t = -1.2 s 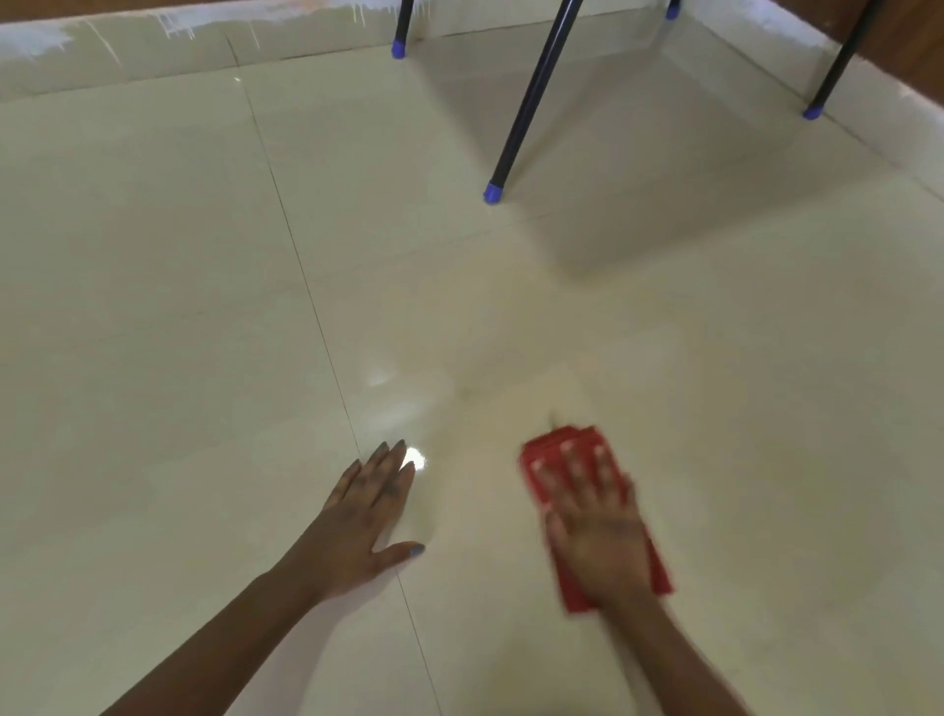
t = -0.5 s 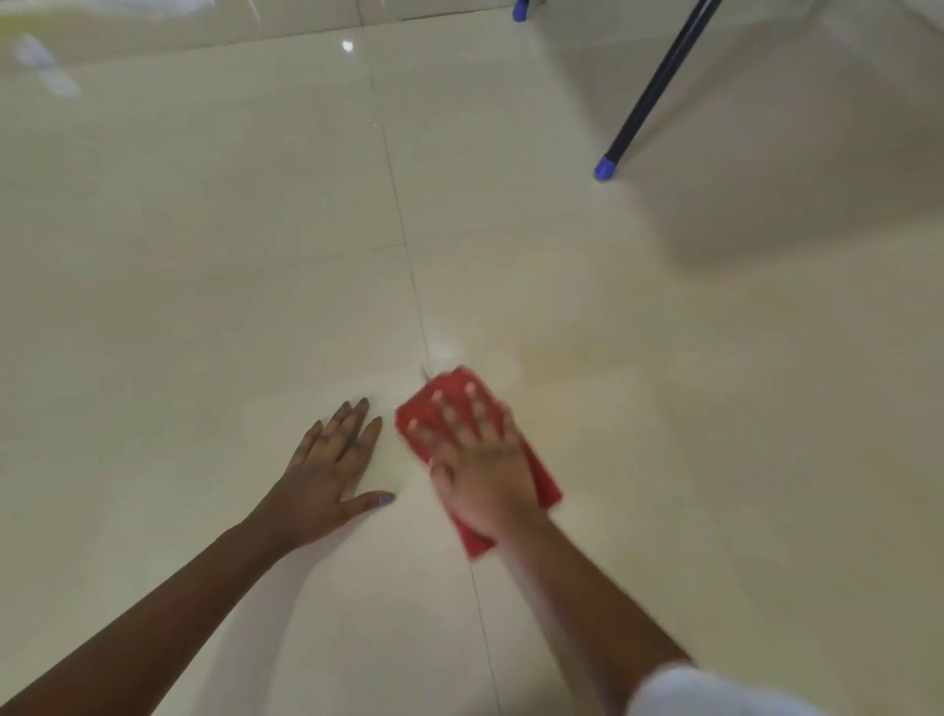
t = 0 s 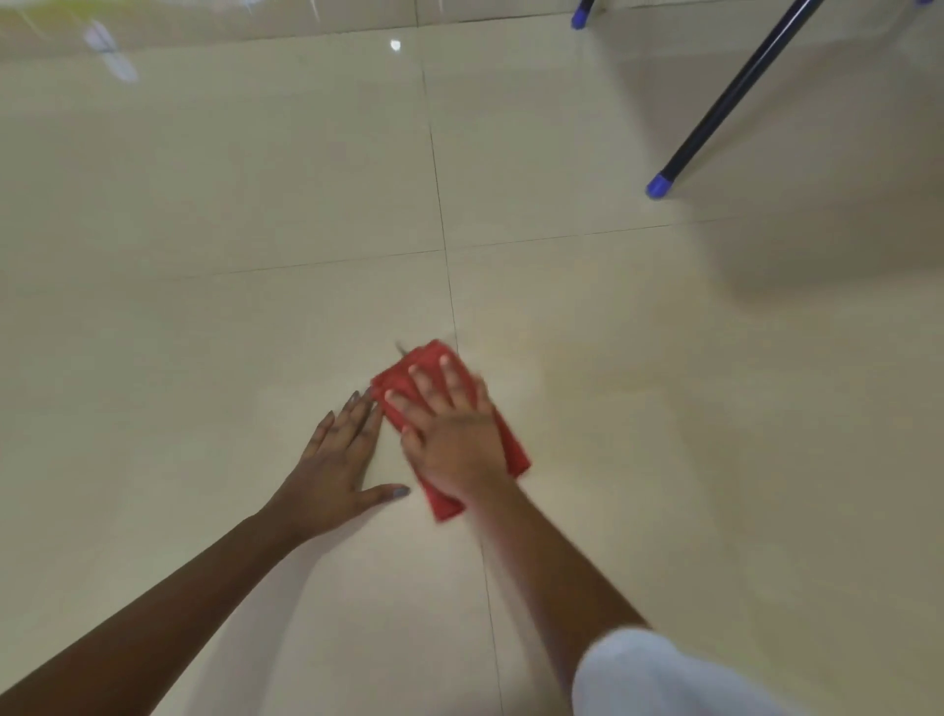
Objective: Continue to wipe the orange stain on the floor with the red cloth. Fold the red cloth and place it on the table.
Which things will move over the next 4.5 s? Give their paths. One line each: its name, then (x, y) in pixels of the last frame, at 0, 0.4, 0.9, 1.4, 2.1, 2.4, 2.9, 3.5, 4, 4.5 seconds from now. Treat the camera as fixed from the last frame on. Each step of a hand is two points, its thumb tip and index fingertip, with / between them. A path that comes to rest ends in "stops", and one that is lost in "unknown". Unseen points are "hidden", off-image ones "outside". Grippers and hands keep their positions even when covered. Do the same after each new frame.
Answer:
red cloth: (448, 428) (664, 505) (790, 606) hidden hidden hidden hidden hidden hidden hidden
left hand: (406, 487)/(376, 396) (494, 536)/(473, 445) (770, 532)/(758, 582) unknown
right hand: (409, 423)/(398, 389) (624, 490)/(624, 440) (787, 496)/(768, 430) unknown

